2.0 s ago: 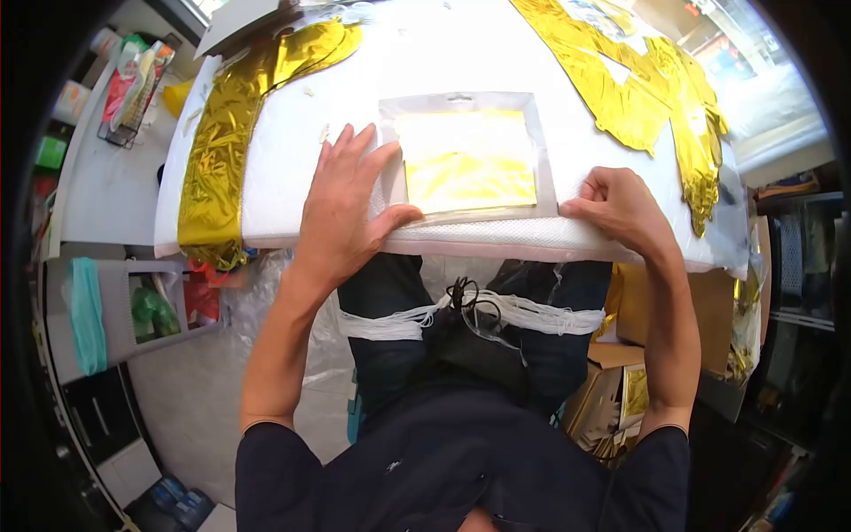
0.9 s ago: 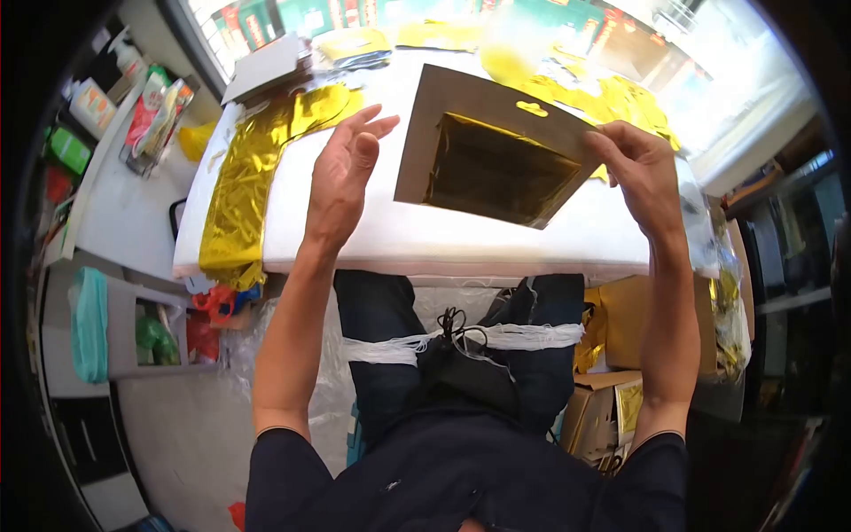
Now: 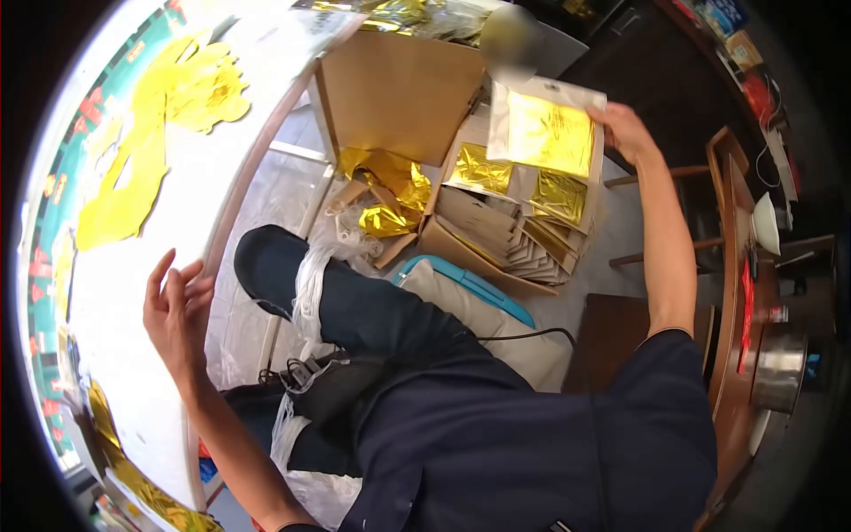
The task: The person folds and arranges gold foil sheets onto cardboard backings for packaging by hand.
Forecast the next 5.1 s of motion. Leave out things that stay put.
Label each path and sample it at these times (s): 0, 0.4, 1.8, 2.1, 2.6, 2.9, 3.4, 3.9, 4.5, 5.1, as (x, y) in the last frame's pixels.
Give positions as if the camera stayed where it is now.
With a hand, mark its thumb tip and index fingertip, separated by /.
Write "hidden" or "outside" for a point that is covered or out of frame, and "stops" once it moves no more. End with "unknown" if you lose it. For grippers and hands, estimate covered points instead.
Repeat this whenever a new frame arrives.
packaged gold foil with cardboard backing: (548, 129) (557, 190) hidden hidden hidden (514, 186) (514, 186) hidden hidden hidden
gold foil balloon with triangular cutout: (133, 180) (133, 180) (132, 182) (136, 184) (125, 135) outside hidden (125, 213) (114, 264) (153, 314)
left hand: (171, 267)/(172, 251) (172, 271)/(172, 256) (94, 331)/(79, 313) (107, 240)/(103, 222) (105, 201)/(99, 191) (115, 199)/(103, 192) (45, 212)/(94, 173) (78, 351)/(89, 341) (58, 352)/(66, 318) (94, 355)/(88, 365)
right hand: (585, 107)/(578, 115) (584, 173)/(590, 180) (128, 201)/(133, 185) (125, 195)/(136, 189) (100, 118)/(114, 113) unknown

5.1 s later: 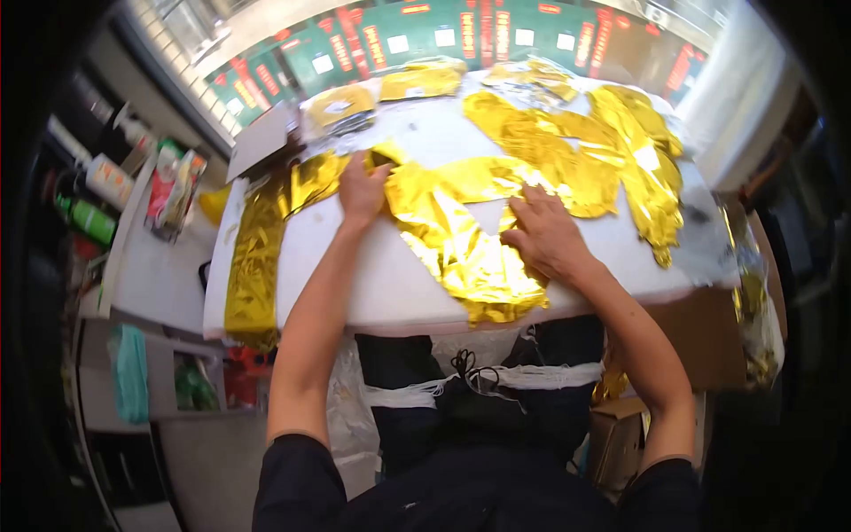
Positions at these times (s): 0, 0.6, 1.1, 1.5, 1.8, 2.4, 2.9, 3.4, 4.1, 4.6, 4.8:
gold foil balloon with triangular cutout: (463, 233) (450, 211) stops
long curved gold foil balloon: (261, 226) (261, 226) (276, 249) (276, 252) (276, 246) (279, 237) (277, 237) (275, 239) (276, 233) (275, 233) (276, 225)
left hand: (390, 165)/(372, 157) (338, 289)/(327, 272) (233, 349)/(242, 338) (237, 347)/(218, 338) (224, 328)/(207, 317) (237, 321)/(230, 303) (233, 319)/(236, 308) (235, 309)/(240, 310) (238, 314)/(238, 310) (242, 319)/(236, 319) (244, 319)/(235, 318)
right hand: (507, 236)/(515, 199) (383, 260)/(369, 228) (270, 347)/(251, 337) (259, 323)/(262, 318) (257, 322)/(258, 312) (252, 318)/(252, 302) (248, 310)/(248, 296) (250, 330)/(238, 317) (248, 316)/(248, 298) (257, 315)/(252, 301) (247, 317)/(232, 283)

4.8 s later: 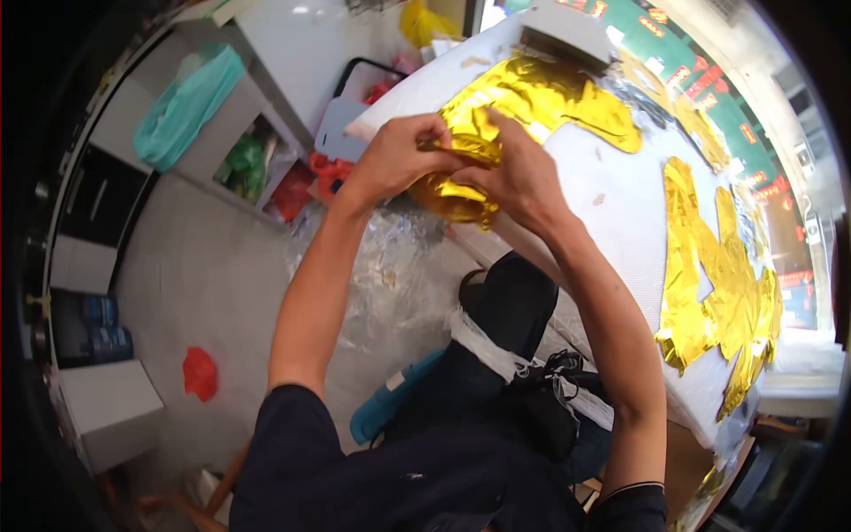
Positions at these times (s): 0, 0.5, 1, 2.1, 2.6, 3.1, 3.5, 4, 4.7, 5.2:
gold foil balloon with triangular cutout: (683, 270) (683, 270) (683, 270) (683, 270) (683, 270) (683, 270) (683, 270) (683, 270) (683, 270) (690, 286)
long curved gold foil balloon: (516, 101) (616, 46) (771, 117) (698, 285) (712, 288) (771, 321) (701, 282) (688, 283) (702, 286) (700, 291)
left hand: (455, 164)/(442, 152) (510, 138)/(514, 118) (704, 129)/(688, 33) (714, 225)/(728, 237) (741, 233)/(742, 225) (811, 265)/(816, 241) (722, 225)/(734, 213) (716, 213)/(720, 200) (706, 186)/(717, 178) (689, 287)/(705, 267)
right hand: (466, 166)/(484, 118) (700, 2)/(702, 9) unknown

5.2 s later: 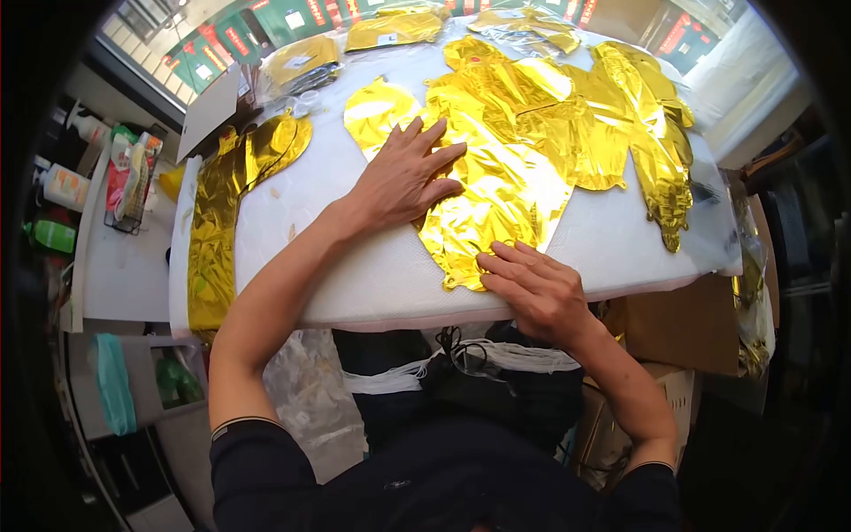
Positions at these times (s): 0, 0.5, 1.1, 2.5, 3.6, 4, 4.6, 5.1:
gold foil balloon with triangular cutout: (449, 189) (459, 191) (460, 192) (422, 194) stops
long curved gold foil balloon: (492, 166) (488, 168) (490, 161) (499, 130) (499, 130) (499, 130) hidden hidden
lobed gold foil balloon: (652, 137) (652, 137) (661, 135) (767, 89) (757, 88) (600, 110) (489, 173) (489, 174)
left hand: (457, 186)/(461, 146) (451, 192)/(454, 150) (450, 188)/(451, 144) (641, 161)/(639, 145) (650, 47)/(641, 30) outside (448, 77)/(460, 71) (433, 85)/(457, 80)
right hand: (508, 288)/(494, 275) (513, 290)/(500, 277) (648, 201)/(655, 188) unknown

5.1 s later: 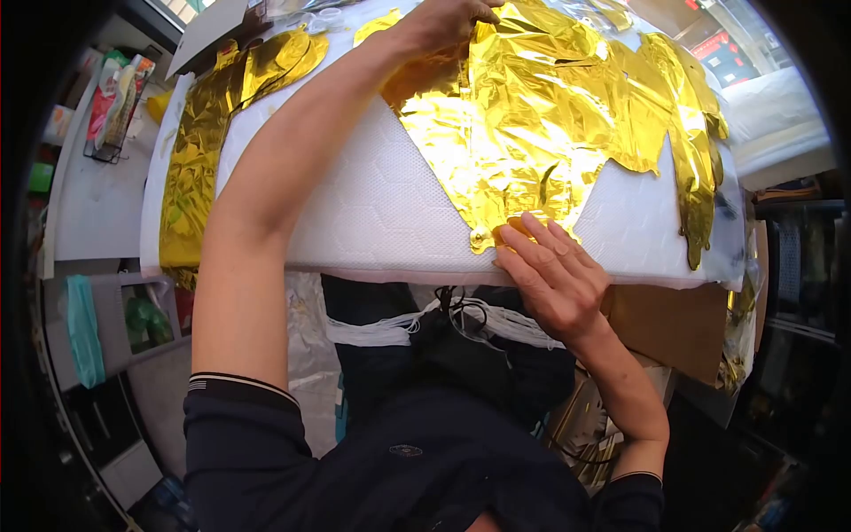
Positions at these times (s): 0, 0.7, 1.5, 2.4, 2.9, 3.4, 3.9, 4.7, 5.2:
gold foil balloon with triangular cutout: (445, 140) (445, 140) (445, 140) (451, 113) (457, 124) (473, 126) (489, 131) (499, 114) (492, 136)
lobed gold foil balloon: (529, 126) (535, 106) (530, 102) (535, 99) (533, 104) (533, 114) (533, 115) (546, 121) (530, 131)
left hand: (480, 21)/(507, 23) outside (471, 110)/(487, 86) (386, 53)/(374, 42) (406, 71)/(407, 79) (437, 105)/(432, 45) (483, 114)/(481, 75) (465, 108)/(471, 58) (484, 129)/(482, 74)
right hand: (515, 258)/(511, 248) (516, 260)/(514, 250) (545, 189)/(552, 167) (496, 112)/(499, 97) (498, 112)/(502, 101) (498, 112)/(502, 99) (502, 111)/(503, 97) (505, 109)/(502, 96) (509, 111)/(505, 104)

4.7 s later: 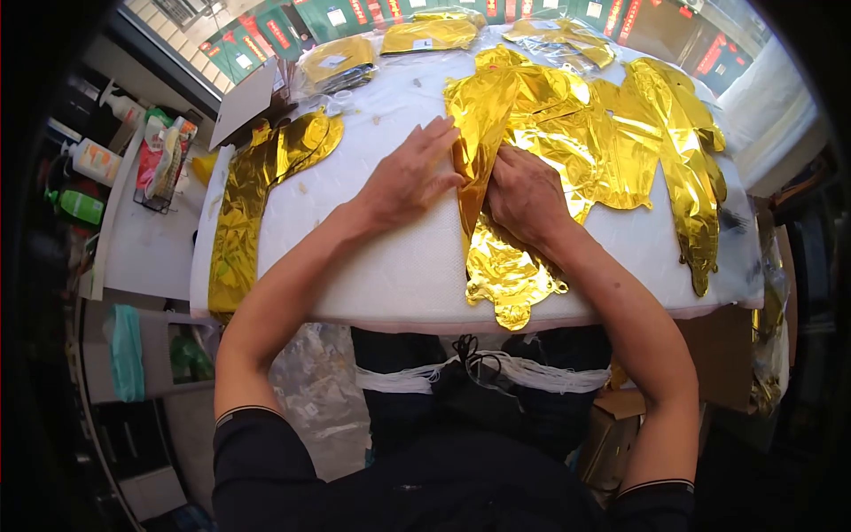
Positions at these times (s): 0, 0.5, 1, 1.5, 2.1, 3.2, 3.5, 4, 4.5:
gold foil balloon with triangular cutout: (485, 180) (481, 201) (494, 207) (486, 209) (498, 212) (500, 216) (497, 209) (494, 206) (501, 208)
lobed gold foil balloon: (525, 180) (516, 190) (517, 196) (515, 193) (520, 193) (523, 197) (518, 188) stops
left hand: (457, 177)/(456, 132) (476, 194)/(471, 143) (474, 192)/(473, 142) (472, 167)/(482, 131) (491, 209)/(507, 167) (466, 260)/(493, 176) (467, 267)/(493, 180) (479, 223)/(487, 146) (477, 208)/(477, 133)
right hand: (487, 175)/(484, 163) (493, 175)/(490, 169) (519, 143)/(514, 124) (501, 232)/(498, 213) (504, 230)/(498, 212) (505, 232)/(504, 216) (518, 211)/(504, 184) (500, 173)/(491, 150) (499, 170)/(489, 148)

